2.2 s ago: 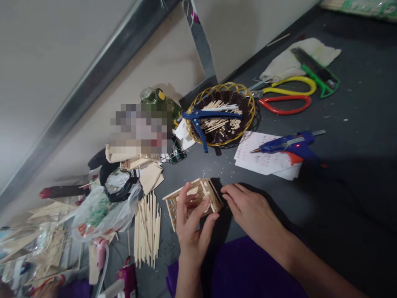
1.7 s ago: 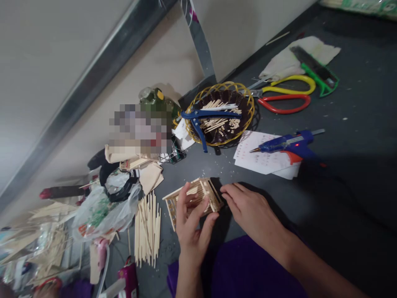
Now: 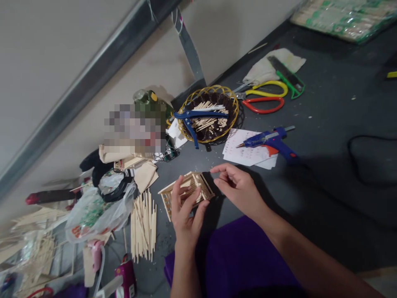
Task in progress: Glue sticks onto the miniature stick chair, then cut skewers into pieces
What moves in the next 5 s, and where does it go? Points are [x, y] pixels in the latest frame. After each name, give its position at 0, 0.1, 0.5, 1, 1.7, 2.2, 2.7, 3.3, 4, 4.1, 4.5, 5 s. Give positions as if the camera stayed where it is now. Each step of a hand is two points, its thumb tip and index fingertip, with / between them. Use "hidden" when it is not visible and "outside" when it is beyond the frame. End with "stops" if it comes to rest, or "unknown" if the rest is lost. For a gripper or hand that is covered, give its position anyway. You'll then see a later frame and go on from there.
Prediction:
right hand: [217, 178]/[210, 174] [219, 178]/[212, 172] [218, 175]/[210, 171] [223, 168]/[216, 169] [224, 182]/[220, 171] [213, 181]/[207, 181] [210, 188]/[194, 183] [212, 188]/[193, 183] [214, 188]/[193, 183] [214, 188]/[193, 183] [215, 188]/[191, 182] [218, 190]/[193, 186]

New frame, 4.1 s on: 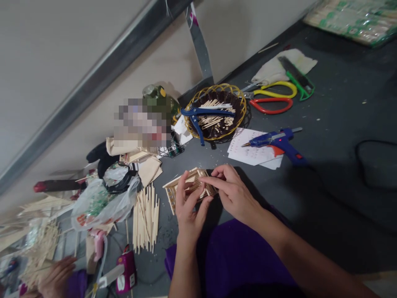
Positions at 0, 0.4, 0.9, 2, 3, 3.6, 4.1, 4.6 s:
left hand: [208, 196]/[205, 185] [208, 196]/[205, 185] [210, 200]/[205, 187] [213, 205]/[209, 195] stops
right hand: [218, 184]/[198, 178] [219, 184]/[197, 177] [222, 186]/[198, 181] [171, 187]/[176, 177] [157, 175]/[166, 167] [159, 193]/[170, 186] [160, 185]/[169, 184] [162, 169]/[173, 160]

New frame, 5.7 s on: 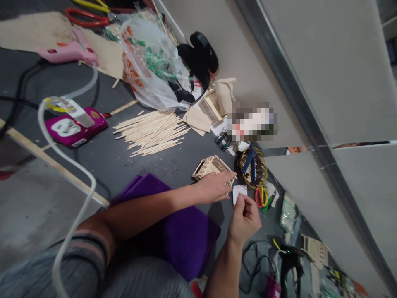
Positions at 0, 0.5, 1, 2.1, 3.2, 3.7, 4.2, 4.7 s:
right hand: [241, 196]/[239, 195] [342, 229]/[339, 227] [342, 232]/[342, 232] [294, 192]/[286, 190] [234, 188]/[234, 181] [224, 193]/[222, 192] [242, 189]/[238, 187] [235, 188]/[233, 185]

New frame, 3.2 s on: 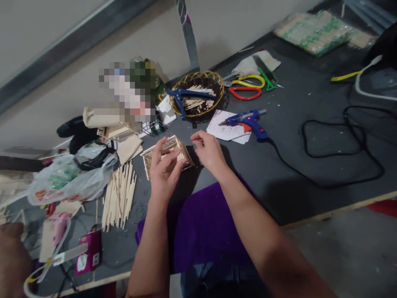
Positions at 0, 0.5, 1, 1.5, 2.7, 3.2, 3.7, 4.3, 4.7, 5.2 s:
miniature wooden stick chair: [167, 157] [167, 157] [167, 157] [168, 158] [167, 161] [162, 160] [157, 158] [133, 160] stops
left hand: [185, 160]/[181, 151] [185, 160]/[182, 150] [185, 160]/[181, 150] [185, 160]/[181, 150] [122, 163]/[131, 157] [127, 164]/[145, 161] [125, 170]/[135, 161] [114, 171]/[130, 165] [119, 164]/[134, 163] [119, 168]/[134, 161]
right hand: [197, 142]/[189, 140] [195, 159]/[193, 160] [192, 138]/[189, 143] [192, 145]/[187, 147] [193, 148]/[188, 147] [184, 152]/[184, 143] [179, 155]/[181, 143] [156, 169]/[158, 146] [149, 179]/[149, 151] [152, 178]/[152, 147]

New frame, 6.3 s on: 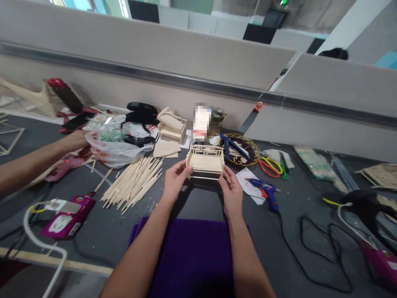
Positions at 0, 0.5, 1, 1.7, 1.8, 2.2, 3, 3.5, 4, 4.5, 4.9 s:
miniature wooden stick chair: [205, 162] [207, 163] [203, 164] [199, 167] [201, 166] [208, 161] [210, 163] [210, 163] [204, 172] stops
left hand: [194, 166]/[192, 161] [195, 167]/[192, 160] [192, 169]/[188, 160] [184, 160]/[186, 161] [188, 162]/[188, 161] [192, 167]/[190, 158] [191, 170]/[191, 155] [188, 166]/[190, 157] [189, 165]/[188, 169] [192, 165]/[191, 158] [194, 165]/[193, 160]
right hand: [220, 176]/[223, 165] [221, 175]/[222, 166] [214, 180]/[214, 168] [215, 178]/[212, 173] [217, 177]/[213, 171] [218, 178]/[220, 166] [223, 178]/[226, 166] [224, 177]/[226, 166] [224, 174]/[216, 169] stops

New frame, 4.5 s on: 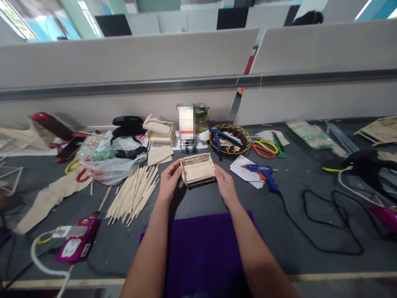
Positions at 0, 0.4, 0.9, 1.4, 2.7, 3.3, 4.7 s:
miniature wooden stick chair: [198, 171] [199, 170] [198, 169] [199, 169] [197, 168] [211, 188] [206, 176]
left hand: [184, 166]/[183, 160] [185, 166]/[184, 161] [183, 166]/[182, 159] [191, 178]/[182, 155] [188, 176]/[178, 155] [191, 174]/[202, 171] [197, 175]/[196, 171]
right hand: [216, 168]/[210, 163] [217, 167]/[211, 163] [216, 168]/[220, 157] [218, 167]/[221, 158] [219, 169]/[222, 159] [227, 167]/[226, 163] [213, 174]/[214, 168]

